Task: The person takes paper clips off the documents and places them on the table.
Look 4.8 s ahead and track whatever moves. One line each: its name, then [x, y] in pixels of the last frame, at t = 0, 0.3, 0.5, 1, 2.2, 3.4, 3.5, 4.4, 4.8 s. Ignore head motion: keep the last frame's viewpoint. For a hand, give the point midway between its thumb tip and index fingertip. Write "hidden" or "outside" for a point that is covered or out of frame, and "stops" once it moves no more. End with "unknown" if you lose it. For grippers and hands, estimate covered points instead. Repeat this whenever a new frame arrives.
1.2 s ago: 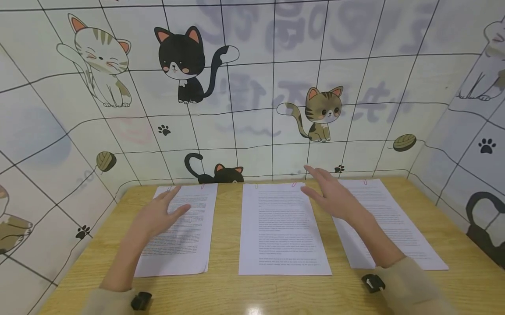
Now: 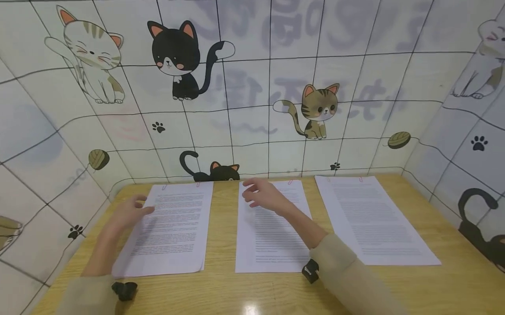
stack of printed white pages: [169, 226] [169, 226] [169, 226] [174, 224] [172, 217] [215, 201] [219, 201] [268, 215] [275, 220]
blue paper clip: [164, 187] [164, 187] [164, 187] [165, 187] [161, 166] [191, 147] [195, 146] [233, 156] [242, 159]
pink paper clip: [198, 185] [198, 185] [198, 185] [200, 184] [202, 168] [236, 147] [241, 145] [286, 151] [298, 156]
left hand: [151, 204] [145, 209] [144, 210] [149, 217] [152, 202] [189, 190] [194, 190] [237, 208] [245, 208]
right hand: [246, 191] [232, 196] [224, 201] [216, 207] [212, 205] [254, 178] [257, 179] [304, 185] [311, 191]

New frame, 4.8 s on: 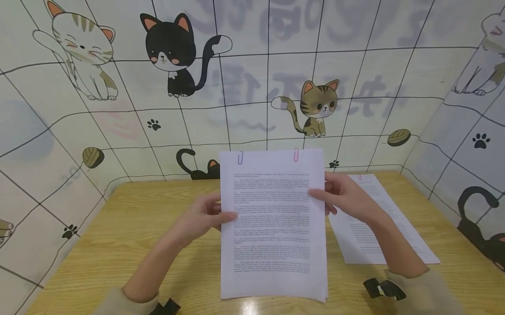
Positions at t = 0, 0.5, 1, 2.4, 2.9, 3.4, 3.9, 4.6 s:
stack of printed white pages: [273, 223] [275, 225] [275, 226] [275, 230] [276, 230] [275, 232] stops
blue paper clip: [240, 157] [240, 160] [240, 161] [236, 167] [235, 168] [234, 172] stops
pink paper clip: [297, 155] [299, 157] [297, 157] [294, 160] [294, 160] [292, 163] [290, 167] [289, 167]
left hand: [242, 208] [242, 212] [241, 211] [227, 167] [234, 166] [238, 169] [238, 173] [234, 170]

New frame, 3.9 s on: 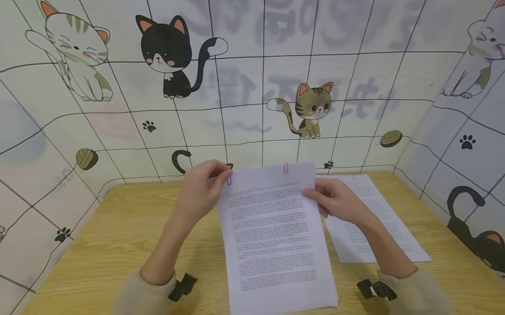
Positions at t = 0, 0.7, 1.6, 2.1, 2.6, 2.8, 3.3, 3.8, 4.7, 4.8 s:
stack of printed white pages: [273, 235] [269, 235] [270, 232] [274, 227] [278, 219] [279, 217] [283, 213] stops
blue paper clip: [230, 179] [227, 176] [230, 171] [214, 165] [210, 176] [211, 186] [214, 207] [214, 227] [213, 258] [212, 261]
pink paper clip: [286, 168] [284, 167] [288, 164] [292, 162] [299, 156] [301, 154] [307, 151] stops
left hand: [235, 174] [231, 171] [231, 165] [213, 161] [211, 172] [215, 181] [217, 202] [219, 222] [215, 253] [215, 257]
right hand: [304, 194] [302, 194] [304, 190] [308, 187] [313, 182] [315, 181] [321, 179] stops

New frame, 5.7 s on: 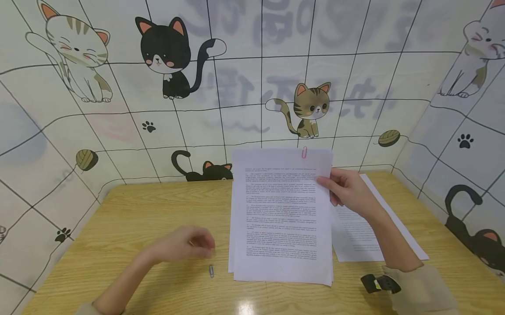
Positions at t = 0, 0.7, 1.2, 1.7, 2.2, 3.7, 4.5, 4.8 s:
pink paper clip: hidden [303, 153] [301, 155] [299, 156] [298, 156] [295, 159] stops
left hand: [215, 252] [224, 218] [227, 201] [239, 186] [259, 178] [296, 154] [301, 157] [301, 156]

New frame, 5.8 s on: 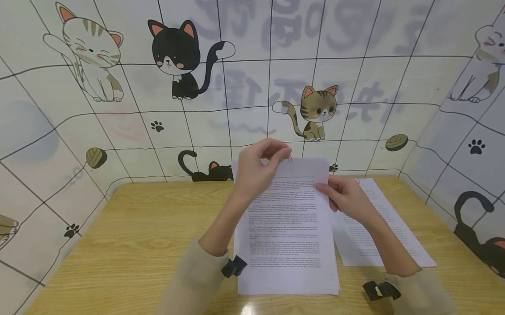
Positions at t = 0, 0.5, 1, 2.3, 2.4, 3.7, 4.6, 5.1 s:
pink paper clip: [290, 157] [271, 169] [257, 182] [235, 225] [232, 230] [220, 255] stops
left hand: [293, 151] [275, 162] [262, 174] [237, 223] [236, 227] [223, 251] [222, 241] [230, 215]

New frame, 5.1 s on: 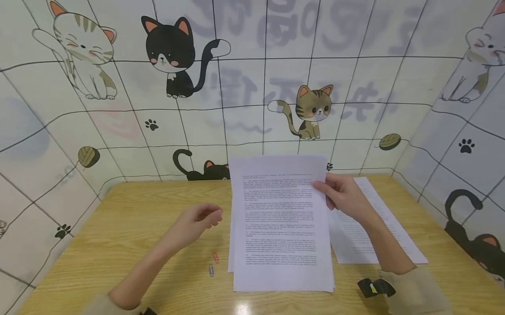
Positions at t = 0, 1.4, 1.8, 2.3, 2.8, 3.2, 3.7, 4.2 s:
stack of printed white pages: [280, 220] [278, 219] [273, 217] [262, 207] [249, 204] [233, 196] [210, 192] [186, 193]
left hand: [225, 214] [243, 197] [238, 192] [226, 187] [214, 182] [200, 184] [180, 182] [158, 181]
right hand: [314, 183] [315, 182] [314, 182] [310, 187] [296, 189] [280, 184] [256, 177] [232, 191]

